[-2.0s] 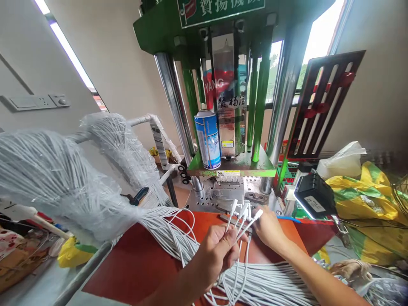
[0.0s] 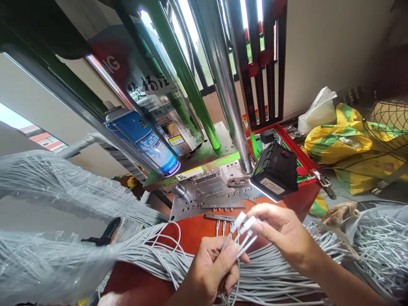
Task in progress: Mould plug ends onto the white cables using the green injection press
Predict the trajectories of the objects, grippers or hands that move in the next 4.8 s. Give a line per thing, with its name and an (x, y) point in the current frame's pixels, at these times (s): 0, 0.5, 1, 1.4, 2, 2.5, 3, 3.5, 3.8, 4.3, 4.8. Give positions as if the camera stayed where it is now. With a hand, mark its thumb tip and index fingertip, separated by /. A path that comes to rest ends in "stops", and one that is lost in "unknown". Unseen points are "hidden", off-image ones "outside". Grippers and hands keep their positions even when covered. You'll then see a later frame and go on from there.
bunch of four white cables: (237, 242) (234, 255) (161, 204) hidden hidden hidden hidden hidden hidden hidden hidden
bunch of four white cables: (221, 229) (221, 229) (221, 229) (223, 236) (207, 193) (213, 201) (215, 213) (208, 199) stops
left hand: (238, 243)/(246, 266) (233, 252)/(243, 272) (144, 206)/(137, 200) (253, 288)/(237, 254) (212, 183)/(211, 188) (204, 189)/(207, 178) (209, 187)/(209, 176) (184, 266)/(171, 239) unknown
right hand: (251, 224)/(245, 221) (253, 237)/(249, 236) (252, 225)/(245, 215) (241, 219)/(239, 221) unknown

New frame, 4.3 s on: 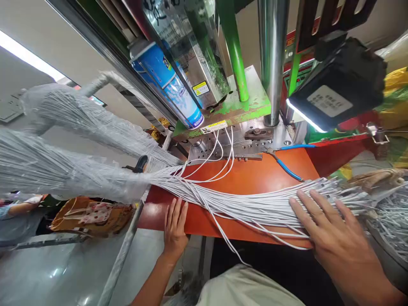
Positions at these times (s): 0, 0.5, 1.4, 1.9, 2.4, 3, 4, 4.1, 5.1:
bunch of four white cables: hidden hidden (221, 188) (265, 233) (232, 179) (234, 181) (231, 183) (232, 183) (236, 183)
metal plug holder bar: (244, 157) (244, 157) (244, 157) (244, 157) (244, 161) (247, 166) stops
left hand: (182, 222)/(187, 204) (218, 235)/(224, 224) unknown
right hand: (318, 235)/(292, 202) (289, 266)/(277, 227) (245, 203)/(250, 206) (274, 223)/(280, 233) (254, 165)/(249, 162) (254, 173)/(258, 179) (255, 172)/(257, 172) stops

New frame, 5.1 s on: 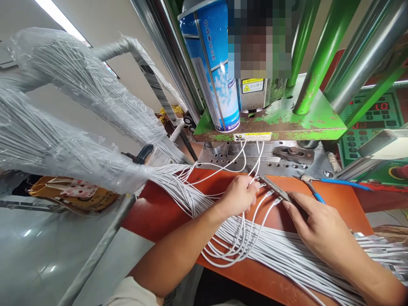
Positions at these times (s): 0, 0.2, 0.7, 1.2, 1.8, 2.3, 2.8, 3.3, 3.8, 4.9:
bunch of four white cables: (256, 208) (255, 212) (262, 212) (259, 208) (261, 212) (260, 213) (257, 209) (255, 213) (261, 216) (261, 216)
metal plug holder bar: (276, 190) (274, 191) (279, 189) (277, 189) (275, 190) (271, 193) (269, 190) (265, 192) (268, 195) (268, 195)
left hand: (258, 183)/(257, 193) (261, 185)/(260, 196) (254, 184)/(256, 189) (254, 185)/(256, 194) (261, 189)/(256, 192) (261, 194)/(255, 198) (271, 210)/(266, 213) (269, 211)/(267, 214) (237, 162)/(236, 161) (256, 134)/(258, 146)
right hand: (286, 205)/(285, 203) (284, 208)/(283, 203) (293, 204)/(292, 202) (290, 209)/(287, 204) (286, 208)/(283, 203) (283, 209)/(277, 204) (282, 208)/(279, 203) (282, 209)/(277, 207) (280, 204)/(275, 205) unknown

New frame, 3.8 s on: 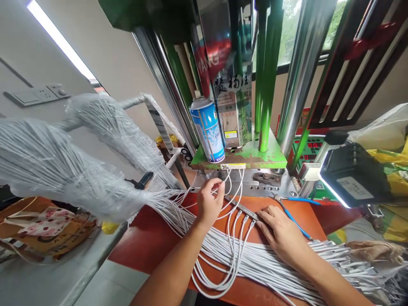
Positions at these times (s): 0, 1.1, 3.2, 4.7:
bunch of four white cables: (231, 185) (234, 177) (241, 235) (240, 218)
left hand: (223, 185)/(223, 185) (237, 164)/(240, 173) (253, 228)/(246, 242) (243, 213)/(242, 228)

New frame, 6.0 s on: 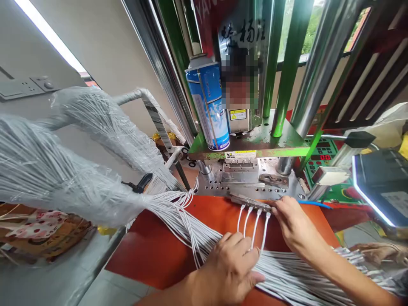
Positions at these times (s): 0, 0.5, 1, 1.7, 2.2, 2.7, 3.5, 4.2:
bunch of four white cables: (252, 226) (243, 174) (243, 191) (243, 186) stops
left hand: (266, 274)/(255, 258) (250, 180)/(244, 187) (239, 176)/(243, 165) (210, 224)/(210, 198) (173, 269)/(184, 245) (169, 272)/(184, 247) outside/(182, 245) (191, 257)/(187, 229)
right hand: (272, 208)/(270, 213) (245, 146)/(246, 145) (247, 173)/(241, 165) (283, 227)/(278, 204) unknown

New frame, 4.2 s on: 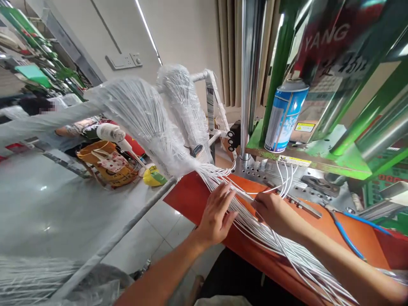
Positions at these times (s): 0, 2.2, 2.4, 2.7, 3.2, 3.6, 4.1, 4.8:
bunch of four white cables: (244, 195) (271, 208) (304, 223) (313, 226) (291, 214) (297, 220) (302, 223) (296, 217)
metal plug holder bar: (301, 205) (301, 205) (301, 205) (301, 205) (301, 206) (305, 213) (309, 214) (310, 211)
left hand: (234, 213)/(236, 191) (283, 209)/(278, 221) (309, 220)/(307, 235) (327, 225)/(324, 239) (310, 213)/(301, 220) (317, 222)/(309, 229) (320, 228)/(312, 238) (311, 214)/(299, 219)

